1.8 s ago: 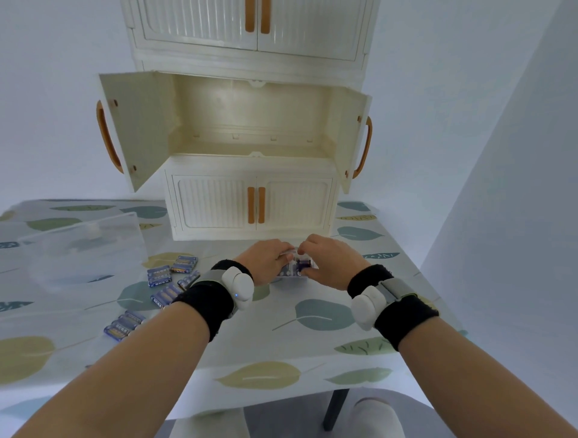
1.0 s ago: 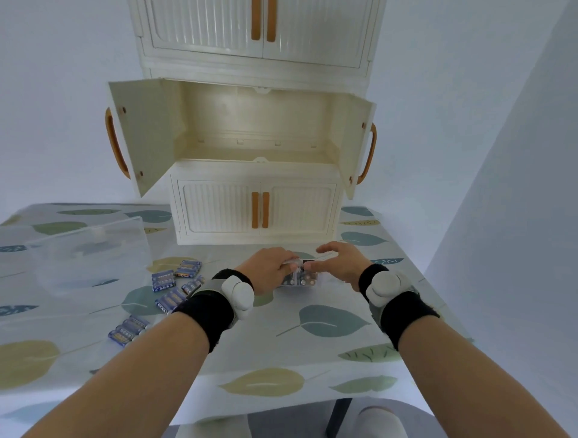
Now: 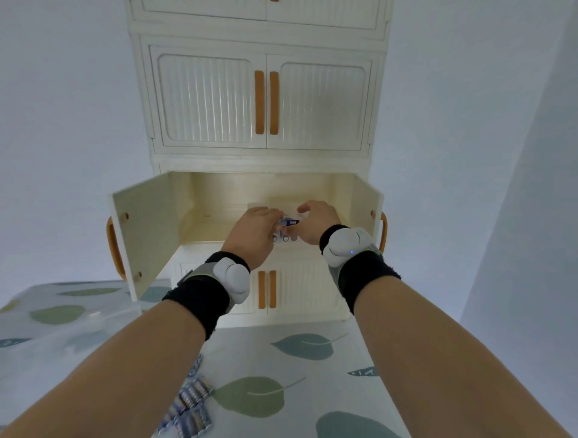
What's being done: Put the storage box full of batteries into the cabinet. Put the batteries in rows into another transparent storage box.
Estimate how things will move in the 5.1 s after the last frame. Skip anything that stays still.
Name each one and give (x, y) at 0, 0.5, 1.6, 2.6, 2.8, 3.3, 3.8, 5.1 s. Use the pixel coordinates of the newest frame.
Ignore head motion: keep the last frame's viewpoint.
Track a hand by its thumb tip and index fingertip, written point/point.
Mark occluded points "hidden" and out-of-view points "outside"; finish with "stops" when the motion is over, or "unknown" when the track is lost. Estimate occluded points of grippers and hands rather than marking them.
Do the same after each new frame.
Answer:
small clear box of batteries: (285, 228) (299, 228) stops
large clear storage box with white latch: (77, 352) (77, 352) (77, 352) (77, 352) (77, 352) (77, 352) (95, 348) (55, 414)
blue battery pack: (194, 366) hidden hidden (198, 381) (190, 375) (197, 372) (191, 339) (109, 409)
blue battery pack: (191, 406) (191, 406) (191, 406) (133, 412) outside (108, 364) (87, 310) (67, 425)
blue battery pack: outside outside outside outside outside (109, 364) (88, 313) outside
left hand: (270, 224)/(280, 212) (286, 219)/(293, 214) (253, 275)/(259, 271) (147, 415)/(145, 391) outside/(141, 410) (129, 370)/(131, 342) (94, 315)/(91, 305) outside
right hand: (284, 228)/(300, 209) (296, 224)/(309, 215) (272, 263)/(275, 253) (187, 390)/(195, 370) (177, 396)/(177, 379) (183, 392)/(191, 372) (173, 355)/(185, 334) (105, 353)/(114, 350)

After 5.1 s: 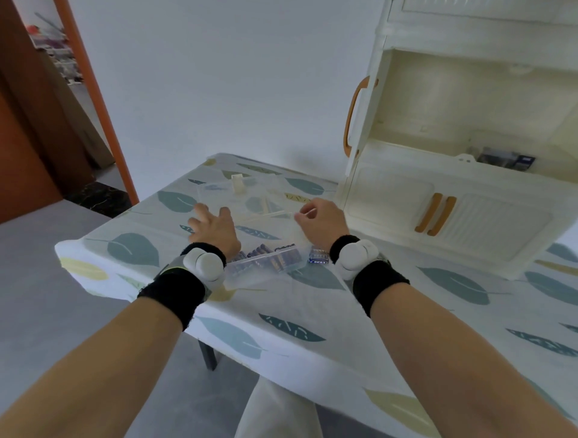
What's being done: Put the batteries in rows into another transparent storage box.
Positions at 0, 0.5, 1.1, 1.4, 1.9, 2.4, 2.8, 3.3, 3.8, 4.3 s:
large clear storage box with white latch: (260, 244) (263, 242) (282, 256) (355, 275) (458, 324) (455, 320) (463, 323) (460, 329) stops
blue battery pack: (318, 256) (318, 256) (352, 247) (423, 242) (488, 289) (432, 304) (435, 315) (435, 315) hidden hidden
blue battery pack: hidden (336, 239) (355, 246) (431, 245) (505, 293) (442, 312) (448, 327) hidden hidden hidden
blue battery pack: (288, 257) (288, 257) (301, 275) (370, 297) (473, 351) (479, 355) (484, 359) (484, 359) hidden hidden
blue battery pack: (262, 256) (262, 256) (274, 266) (341, 281) (448, 327) (457, 332) (465, 337) hidden hidden hidden
blue battery pack: (240, 262) (240, 262) (249, 266) (313, 278) (418, 318) (418, 320) (418, 320) hidden hidden hidden
left hand: (226, 239)/(223, 216) (218, 234)/(224, 214) (231, 235)/(234, 233) (297, 241)/(298, 239) (403, 275)/(402, 265) (420, 261)/(411, 253) (438, 211)/(412, 228) (448, 272)/(421, 272) (446, 290)/(429, 282) (467, 341)/(434, 284)
right hand: (297, 215)/(301, 216) (332, 245)/(331, 238) (345, 253)/(347, 243) (409, 246)/(418, 236) (474, 294)/(481, 275) (422, 315)/(425, 284) (525, 244)/(539, 281) (519, 271)/(509, 281) (458, 342)/(480, 292) (458, 349)/(484, 296)

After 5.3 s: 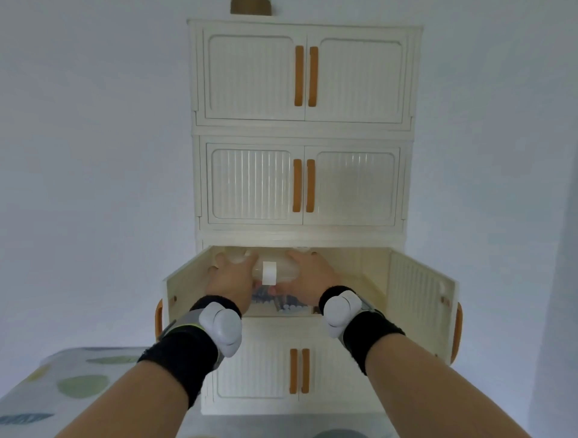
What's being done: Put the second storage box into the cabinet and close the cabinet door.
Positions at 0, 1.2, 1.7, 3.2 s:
large clear storage box with white latch: (274, 284) (270, 300) (270, 300) hidden
cream left cabinet door with orange handle: (183, 294) (183, 294) (208, 293) (246, 291)
cream right cabinet door with orange handle: (423, 303) (423, 303) (412, 307) (355, 282)
left hand: (247, 284)/(254, 251) (247, 260)/(244, 233) (202, 296)/(192, 283) (291, 256)/(293, 269)
right hand: (265, 291)/(283, 251) (326, 276)/(335, 246) (412, 297)/(426, 276) (308, 248)/(313, 276)

